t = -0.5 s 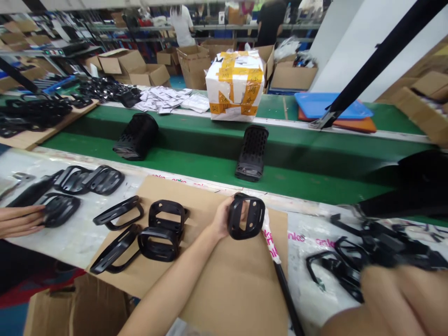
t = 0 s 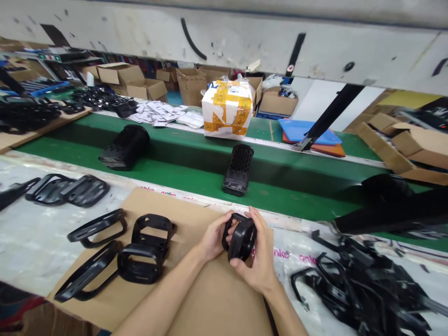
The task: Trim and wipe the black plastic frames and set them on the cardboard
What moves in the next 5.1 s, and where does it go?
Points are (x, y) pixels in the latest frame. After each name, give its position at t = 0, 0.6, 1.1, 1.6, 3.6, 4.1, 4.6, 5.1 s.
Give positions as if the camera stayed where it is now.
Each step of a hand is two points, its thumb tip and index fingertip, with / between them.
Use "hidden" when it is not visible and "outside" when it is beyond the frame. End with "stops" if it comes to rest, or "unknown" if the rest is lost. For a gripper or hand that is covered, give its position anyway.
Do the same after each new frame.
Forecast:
black plastic frame: (240, 238) (249, 239) (263, 236) (264, 235) (256, 247) (245, 247) (247, 248) (265, 241)
left hand: (234, 214)/(233, 223) (249, 220)/(244, 224) (253, 242)/(252, 238) (255, 240)/(254, 237) (244, 227)/(243, 242) (238, 218)/(233, 234) (239, 216)/(237, 235) (251, 235)/(245, 243)
right hand: (230, 263)/(250, 214) (247, 256)/(258, 221) (269, 247)/(275, 217) (267, 248)/(277, 217) (265, 264)/(265, 220) (251, 272)/(252, 224) (253, 269)/(257, 223) (277, 254)/(278, 219)

